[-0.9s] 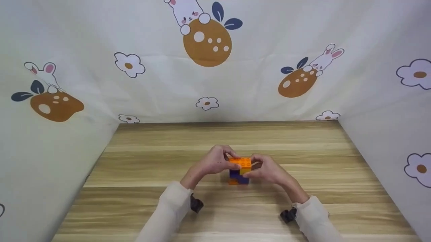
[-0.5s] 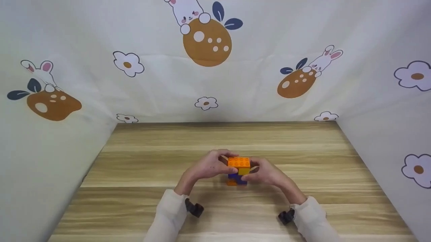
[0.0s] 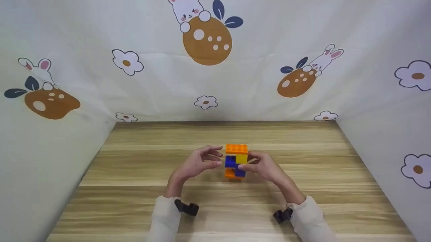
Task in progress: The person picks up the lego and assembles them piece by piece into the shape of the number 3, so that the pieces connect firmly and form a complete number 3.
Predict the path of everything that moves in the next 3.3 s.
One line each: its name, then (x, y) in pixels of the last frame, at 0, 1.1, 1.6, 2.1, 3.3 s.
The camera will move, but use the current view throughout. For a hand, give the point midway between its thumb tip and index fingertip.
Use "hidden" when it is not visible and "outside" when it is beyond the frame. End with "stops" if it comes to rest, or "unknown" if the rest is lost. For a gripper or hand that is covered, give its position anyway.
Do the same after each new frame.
orange, yellow and blue lego brick assembly: (236, 161) (228, 149) (223, 149) (225, 150) (226, 156)
left hand: (220, 157) (214, 150) (209, 150) (213, 155) (215, 164)
right hand: (236, 164) (230, 148) (226, 149) (228, 151) (229, 158)

